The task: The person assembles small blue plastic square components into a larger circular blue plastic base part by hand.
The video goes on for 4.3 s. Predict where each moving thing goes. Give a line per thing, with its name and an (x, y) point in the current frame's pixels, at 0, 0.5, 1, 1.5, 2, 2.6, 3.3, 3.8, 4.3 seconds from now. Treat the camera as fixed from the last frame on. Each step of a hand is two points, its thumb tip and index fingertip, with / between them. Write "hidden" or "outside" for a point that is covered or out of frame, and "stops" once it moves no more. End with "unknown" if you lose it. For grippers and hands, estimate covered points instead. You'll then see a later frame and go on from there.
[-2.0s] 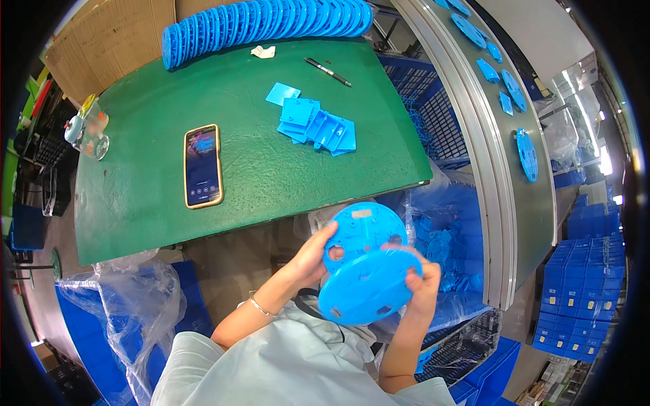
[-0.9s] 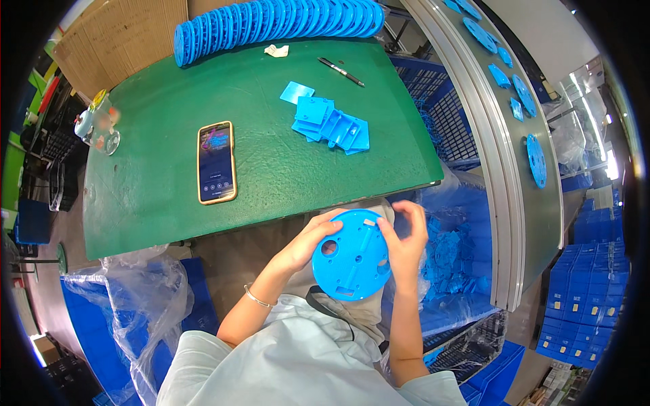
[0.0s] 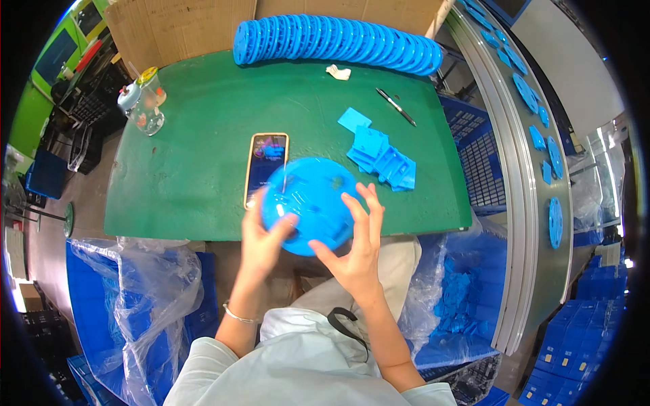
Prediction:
blue round disc with holes: (308, 207) (183, 76) (233, 45) stops
blue round disc with holes: (310, 205) (183, 74) (229, 44) stops
blue square plate: (404, 175) (404, 175) (404, 175) (404, 175) (379, 215) (425, 181) (409, 246) (400, 272) (380, 260)
blue curved plastic housing: (390, 165) (390, 165) (390, 165) (390, 165) (390, 165) (390, 165) (394, 231) (383, 267) (381, 257)
left hand: (290, 215)/(274, 190) (180, 83)/(161, 84) (227, 44)/(220, 39) (355, 152)/(357, 129) (367, 230)/(377, 186) (259, 195)/(239, 164) (254, 194)/(235, 169) (379, 255)/(387, 247) (382, 262)/(384, 244)
right hand: (318, 236)/(348, 197) (335, 207)/(341, 207) (330, 211)/(337, 210) (402, 181)/(411, 172) (376, 212)/(373, 202) (405, 180)/(423, 168) (378, 250)/(409, 228) (394, 274)/(397, 251) (384, 279)/(392, 253)

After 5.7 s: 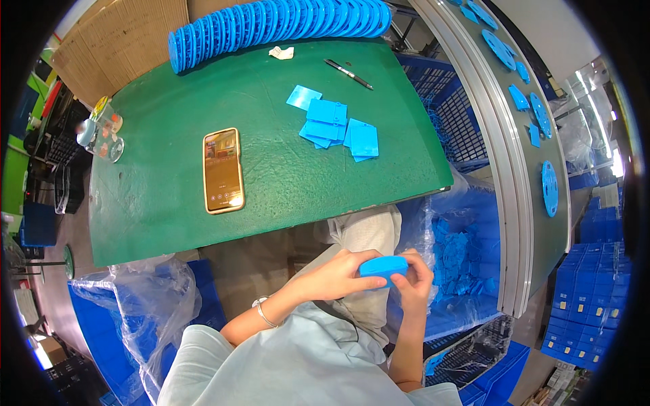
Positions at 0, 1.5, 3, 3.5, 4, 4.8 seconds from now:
blue square plate: (383, 267) (404, 289) (433, 350) hidden hidden hidden
blue curved plastic housing: (383, 265) (404, 288) (434, 349) hidden hidden hidden
blue square plate: (534, 135) (534, 135) (534, 135) (534, 135) (534, 135) (561, 152)
blue curved plastic housing: (519, 97) (519, 97) (519, 97) (519, 97) (524, 108) (557, 146)
blue round disc with holes: (549, 189) (549, 189) (549, 189) (548, 189) (551, 199) (553, 215)
left hand: (382, 280)/(378, 271) (241, 203)/(217, 179) (367, 159)/(367, 136) (368, 163)/(363, 134) (378, 167)/(378, 134) (385, 171)/(389, 151)
right hand: (385, 274)/(391, 258) (423, 283)/(409, 277) (442, 360)/(447, 362) (540, 198)/(548, 185) (519, 113)/(528, 105) (551, 151)/(548, 156)

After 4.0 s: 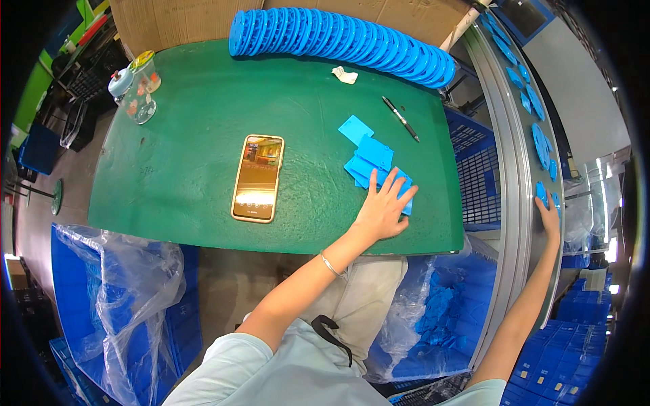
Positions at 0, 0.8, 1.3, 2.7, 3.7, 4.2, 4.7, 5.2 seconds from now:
blue square plate: (556, 201) (560, 241) (392, 341) (413, 333) (398, 332) (388, 336) (393, 345) (404, 402)
blue curved plastic housing: (541, 194) (562, 239) (393, 340) (409, 323) (398, 329) (393, 335) (396, 344) (409, 402)
blue round disc with holes: (539, 283) (536, 300) stops
left hand: (402, 218)/(412, 188) (410, 225)/(420, 208) (397, 345)/(401, 326) (401, 316)/(408, 308) (388, 336)/(393, 314) (385, 337)/(376, 339) (386, 339)/(384, 335) (381, 199)/(391, 186)
right hand: (536, 197)/(546, 191) (554, 241)/(550, 244) (369, 337)/(398, 323) (390, 336)/(420, 329) (389, 338)/(409, 324) (393, 335)/(392, 329) (397, 342)/(393, 337) outside/(403, 405)

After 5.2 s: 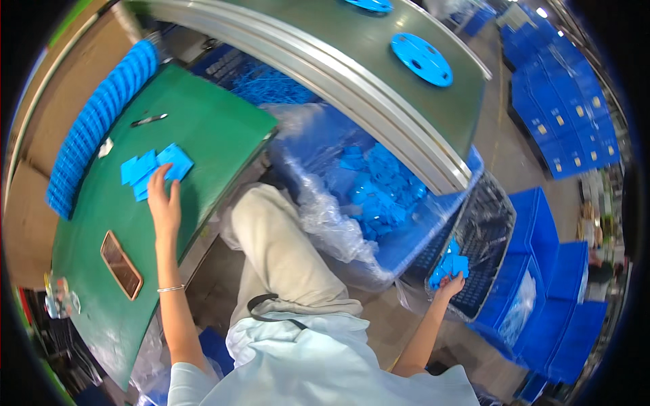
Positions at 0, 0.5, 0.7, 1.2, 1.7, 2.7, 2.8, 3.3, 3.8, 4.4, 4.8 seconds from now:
blue square plate: (178, 163) (192, 170) (198, 170) (196, 177) (194, 179) (161, 205) (154, 211) stops
blue curved plastic housing: hidden hidden hidden hidden hidden (198, 159) (197, 159) (222, 122) (205, 151) stops
blue curved plastic housing: hidden hidden hidden hidden hidden (207, 135) (204, 139) (244, 98) (235, 137) (339, 234) (331, 223)
blue square plate: hidden hidden hidden hidden hidden hidden hidden hidden (240, 126) (353, 211) (342, 229)
left hand: (175, 181)/(170, 166) (195, 181)/(181, 161) (199, 185)/(186, 162) (206, 195)/(188, 172) (203, 195)/(185, 174) (171, 216)/(150, 205) (167, 216)/(146, 205) (222, 180)/(206, 161) (221, 170)/(204, 150) (342, 248)/(333, 198) (306, 203)/(344, 207)
right hand: (461, 270)/(457, 269) (410, 221)/(410, 216) (360, 209)/(363, 204) (359, 202)/(367, 182) (337, 222)/(340, 214) (196, 143)/(200, 130) (201, 136)/(201, 128) (248, 96)/(248, 80) (244, 131)/(241, 110) (353, 217)/(358, 203) (350, 249)/(348, 218)

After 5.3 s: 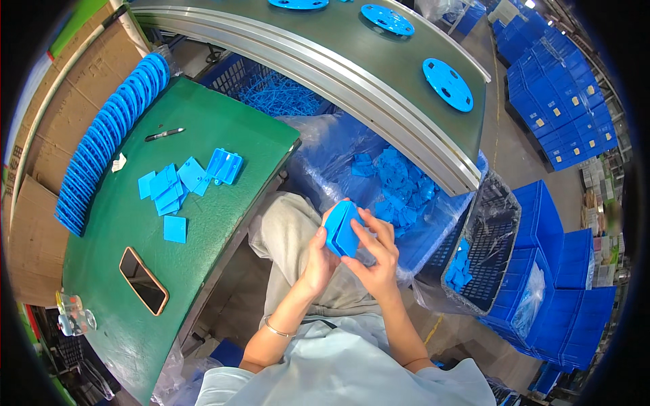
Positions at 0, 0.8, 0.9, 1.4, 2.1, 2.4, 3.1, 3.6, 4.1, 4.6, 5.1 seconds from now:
blue square plate: (175, 229) (175, 229) (175, 229) (175, 229) (175, 229) (175, 229) (175, 229) (175, 229) (175, 229) (173, 241) (238, 210)
blue curved plastic housing: (224, 166) (224, 166) (224, 166) (224, 166) (224, 166) (224, 166) (224, 166) (224, 166) (235, 158) (195, 256) (197, 246)
blue curved plastic housing: (336, 226) (339, 250) (340, 251) (365, 260) (355, 257) (346, 259) (366, 264) (461, 282) hidden hidden hidden
blue square plate: (348, 231) (340, 261) (342, 261) (365, 265) (353, 264) (345, 264) (365, 267) (462, 283) hidden hidden hidden
left hand: (320, 225)/(345, 202) (339, 261)/(338, 254) (340, 260)/(341, 256) (361, 267)/(357, 266) (352, 256)/(352, 247) (344, 254)/(341, 249) (366, 257)/(366, 247) (273, 205)/(274, 189) (241, 168)/(228, 150) (161, 262)/(177, 246) (166, 254)/(172, 225)
right hand: (338, 261)/(349, 223) (352, 251)/(348, 242) (349, 254)/(343, 249) (370, 259)/(371, 247) (361, 262)/(364, 256) (353, 260)/(355, 254) (368, 272)/(367, 263) (471, 284)/(474, 282) (245, 256)/(236, 246) (204, 230)/(206, 203) (237, 228)/(241, 203)

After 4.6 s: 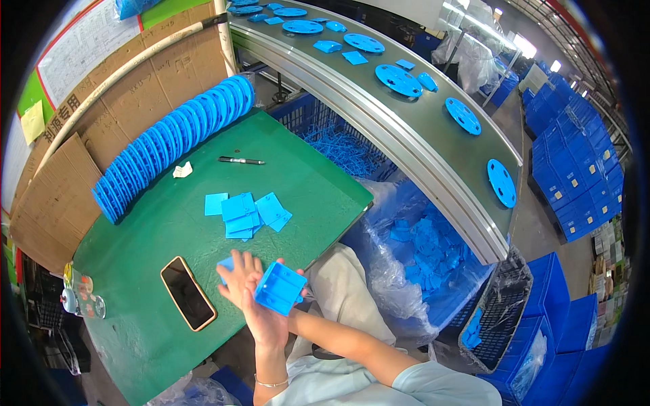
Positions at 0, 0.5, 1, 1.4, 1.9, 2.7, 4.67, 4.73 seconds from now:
blue square plate: (230, 267) (318, 255) (342, 274) (354, 286) (382, 304) (486, 326) hidden hidden
blue curved plastic housing: (279, 288) (287, 280) (332, 271) (350, 285) (380, 303) (484, 326) hidden hidden
blue round disc with holes: (463, 116) (463, 116) (463, 116) (463, 116) (463, 116) (462, 121) (83, 245) (85, 231)
blue round disc with holes: (501, 183) (501, 183) (501, 183) (501, 183) (501, 183) (501, 183) (84, 244) (86, 229)
left hand: (245, 287)/(260, 276) (255, 281)/(264, 256) (311, 273)/(323, 248) (358, 295)/(349, 272) (381, 307)/(381, 298) (458, 145)/(452, 125) (91, 252)/(83, 259) (88, 236)/(80, 245)
right hand: (264, 265)/(271, 241) (310, 270)/(318, 249) (336, 300)/(339, 266) (359, 286)/(357, 266) (389, 295)/(385, 294) (479, 323)/(485, 317) (246, 284)/(238, 259) (246, 286)/(237, 260)

